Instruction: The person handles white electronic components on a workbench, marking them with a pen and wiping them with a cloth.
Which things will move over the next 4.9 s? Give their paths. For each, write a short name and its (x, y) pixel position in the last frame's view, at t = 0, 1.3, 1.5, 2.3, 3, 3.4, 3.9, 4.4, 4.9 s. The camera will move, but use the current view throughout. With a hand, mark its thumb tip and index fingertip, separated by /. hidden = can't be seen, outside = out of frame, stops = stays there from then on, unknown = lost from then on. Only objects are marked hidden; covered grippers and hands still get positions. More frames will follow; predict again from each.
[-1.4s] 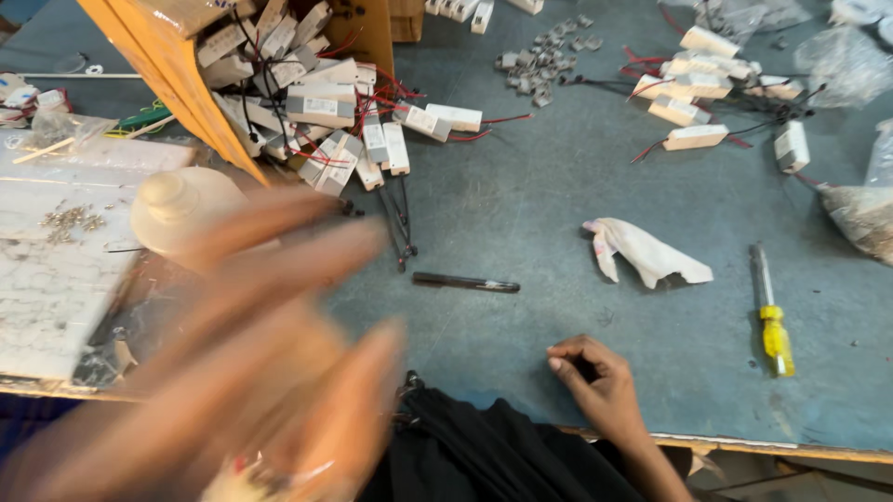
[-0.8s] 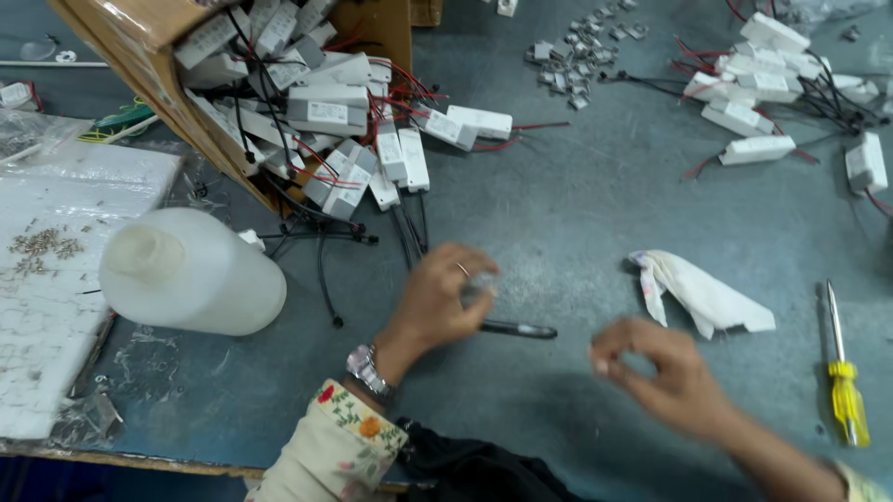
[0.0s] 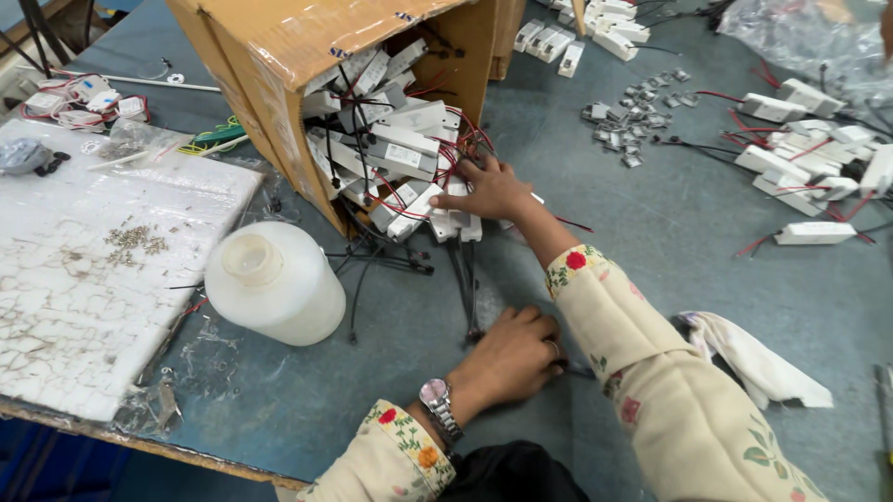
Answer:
yellow-handled screwdriver: (886, 432) (886, 432) (886, 432) (886, 432) (861, 463) outside (784, 279) (741, 260) (743, 304)
white cloth: (756, 361) (756, 361) (756, 361) (756, 361) (832, 378) outside (879, 421) stops
white wired driver module: hidden (536, 267) (538, 246) (584, 304) (556, 301) (589, 300) (598, 317) stops
white wired driver module: hidden (630, 376) (696, 390) (741, 367) (741, 353) stops
white wired driver module: hidden (669, 308) (776, 365) (831, 369) stops
left hand: (558, 376)/(560, 363) (538, 303)/(525, 246) (528, 265)/(528, 225) (583, 323)/(585, 296) (560, 315)/(555, 287) (591, 316)/(589, 289) (597, 329)/(596, 306) (596, 329)/(595, 303) (592, 330)/(599, 299)
right hand: (434, 208)/(457, 157) (598, 324)/(581, 298) (654, 334)/(648, 305) (690, 317)/(698, 295) (876, 432)/outside outside (838, 242)/(788, 259) (707, 247)/(681, 279) (738, 292)/(723, 310)

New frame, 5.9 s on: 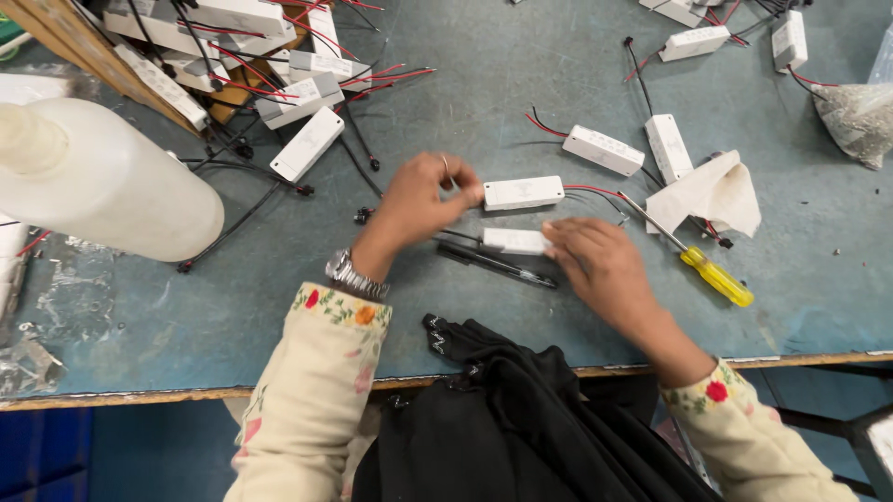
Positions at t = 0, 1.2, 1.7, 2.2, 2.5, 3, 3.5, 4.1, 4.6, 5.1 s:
white wired driver module: (522, 192) (514, 190) (515, 182) (518, 192) (519, 187) (505, 219) stops
white wired driver module: (520, 241) (509, 213) (508, 207) (510, 217) (511, 215) (504, 244) stops
white wired driver module: (603, 151) outside (518, 150) (517, 162) (520, 160) (500, 194) stops
white wired driver module: (668, 148) (668, 148) (668, 148) (861, 18) (624, 34) (500, 168) stops
white wired driver module: (307, 144) (307, 144) (307, 144) (307, 144) (307, 144) (307, 144) (208, 132) (366, 27) (497, 102) (494, 145)
white wired driver module: (299, 100) (299, 100) (299, 100) (299, 100) (299, 100) (299, 100) (205, 86) (404, 9) (516, 71) (514, 77)
left hand: (482, 192)/(471, 185) (498, 243)/(497, 179) (496, 233)/(499, 164) (499, 241)/(505, 172) (501, 239)/(508, 171) (509, 258)/(503, 173) (503, 263)/(489, 171) (504, 259)/(495, 165) (512, 263)/(503, 167) (515, 264)/(511, 175)
right hand: (548, 252)/(546, 230) outside (593, 142)/(590, 111) (815, 56)/(841, 47) (628, 74)/(638, 36) (538, 102)/(525, 88) (297, 156)/(251, 78) (420, 80)/(413, 28) (509, 130)/(510, 94) (518, 96)/(519, 52)

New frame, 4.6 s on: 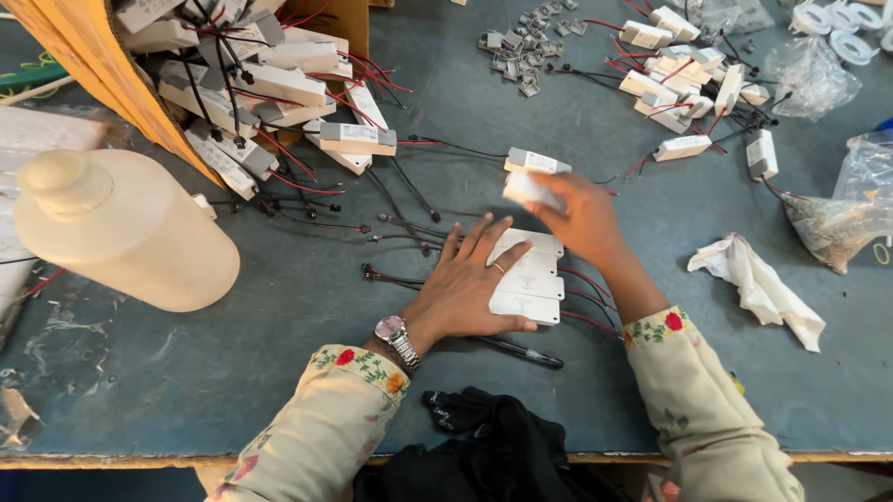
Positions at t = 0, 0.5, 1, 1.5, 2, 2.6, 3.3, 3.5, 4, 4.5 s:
white wired driver module: (533, 192) (531, 224) stops
white wired driver module: (537, 163) (532, 166) (545, 157) (525, 206) stops
white wired driver module: (357, 138) (357, 138) (357, 138) (357, 138) (480, 42) (512, 190) (504, 189) stops
left hand: (533, 331)/(525, 243) (535, 332)/(531, 251) (532, 334)/(529, 254) (534, 339)/(535, 258) stops
right hand: (529, 210)/(531, 181) (532, 181)/(535, 145) (547, 144)/(548, 165) (418, 135)/(413, 117) (490, 72)/(491, 46) (515, 184)/(508, 178) (478, 212)/(472, 202) (477, 214)/(483, 206) (488, 202)/(478, 176) (520, 171)/(501, 169)

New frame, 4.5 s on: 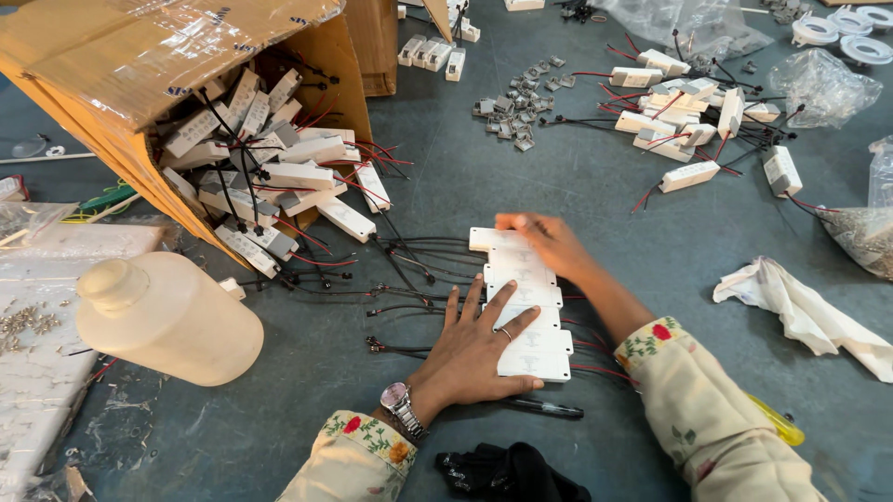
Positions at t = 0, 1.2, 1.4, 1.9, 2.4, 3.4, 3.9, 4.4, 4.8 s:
left hand: (538, 389)/(536, 312) (544, 383)/(541, 301) (541, 387)/(537, 304) (545, 376)/(538, 297) (547, 369)/(541, 291) (547, 381)/(546, 301) (541, 378)/(541, 304) (533, 382)/(535, 300) (439, 491)/(404, 448)
right hand: (515, 222)/(500, 221) (519, 215)/(512, 214) (570, 272)/(551, 265) (656, 418)/(660, 388) (676, 425)/(666, 415) (659, 436)/(650, 435) (653, 435)/(646, 436) (631, 421)/(632, 424) (668, 405)/(648, 405)

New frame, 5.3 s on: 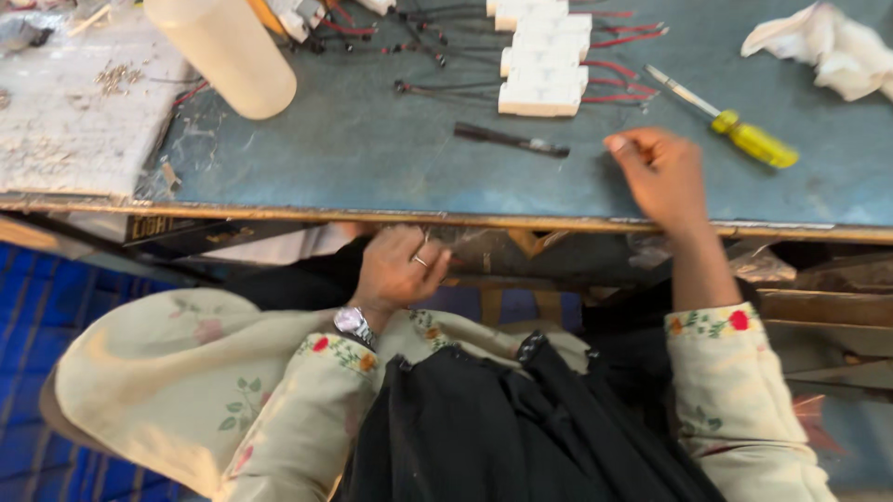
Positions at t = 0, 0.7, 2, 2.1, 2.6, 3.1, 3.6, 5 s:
black pen: (511, 139) (511, 139) (511, 139) (511, 139) (508, 171) (472, 176) (317, 97) (554, 170)
white wired driver module: (539, 100) (539, 100) (534, 97) (526, 105) (515, 132) (522, 132) (512, 139) (501, 125)
white wired driver module: (522, 4) (522, 4) outside outside (499, 9) outside stops
left hand: (435, 239)/(420, 236) (496, 327)/(492, 320) (523, 123)/(546, 98) (517, 132)/(539, 108) (479, 182)/(491, 155) (447, 174)/(449, 166) (317, 98)/(310, 81) (478, 177)/(479, 169)
right hand: (614, 143)/(614, 142) (609, 151)/(608, 148) (503, 31)/(504, 2) (498, 32)/(501, 6) (527, 16)/(515, 11) (543, 86)/(532, 30) (542, 150)/(529, 131) (552, 175)/(535, 211)

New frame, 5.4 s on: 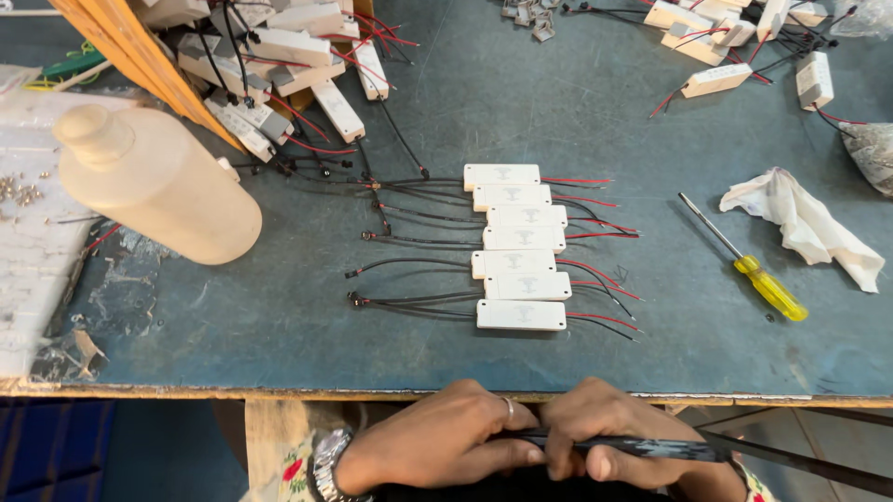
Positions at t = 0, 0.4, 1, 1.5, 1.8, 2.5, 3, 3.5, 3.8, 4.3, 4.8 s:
black pen: (621, 446) (569, 462) (606, 212) (521, 157) (514, 147) (575, 234) (604, 172) (552, 183) (568, 128) (620, 166) (535, 227)
white wired driver module: (527, 286) (527, 286) (527, 286) (537, 251) (532, 240) (515, 246) stops
white wired driver module: (520, 315) (520, 315) (520, 315) (532, 274) (526, 263) (517, 264) (513, 262) (502, 267) stops
white wired driver module: (512, 197) (512, 197) (512, 197) (499, 165) (494, 158) (509, 158) stops
white wired driver module: (501, 176) (501, 176) (501, 176) (492, 145) (492, 139) (507, 140) stops
left hand: (537, 457)/(525, 443) (543, 482)/(499, 463) (479, 345)/(485, 332) (518, 297)/(527, 264) (512, 294)/(521, 250) (487, 284)/(476, 253) (483, 266)/(469, 229) (441, 222)/(455, 189) (449, 227)/(458, 195) (452, 278)/(443, 255) (453, 281)/(445, 265)
right hand: (606, 460)/(584, 469) (626, 497)/(631, 486) (569, 201)/(561, 201) (495, 150)/(497, 142) (488, 145)/(494, 136) (527, 229)/(516, 231) (572, 144)/(559, 139) (531, 167)/(532, 146) (534, 118)/(538, 94) (548, 172)/(534, 177) (487, 253)/(482, 245)

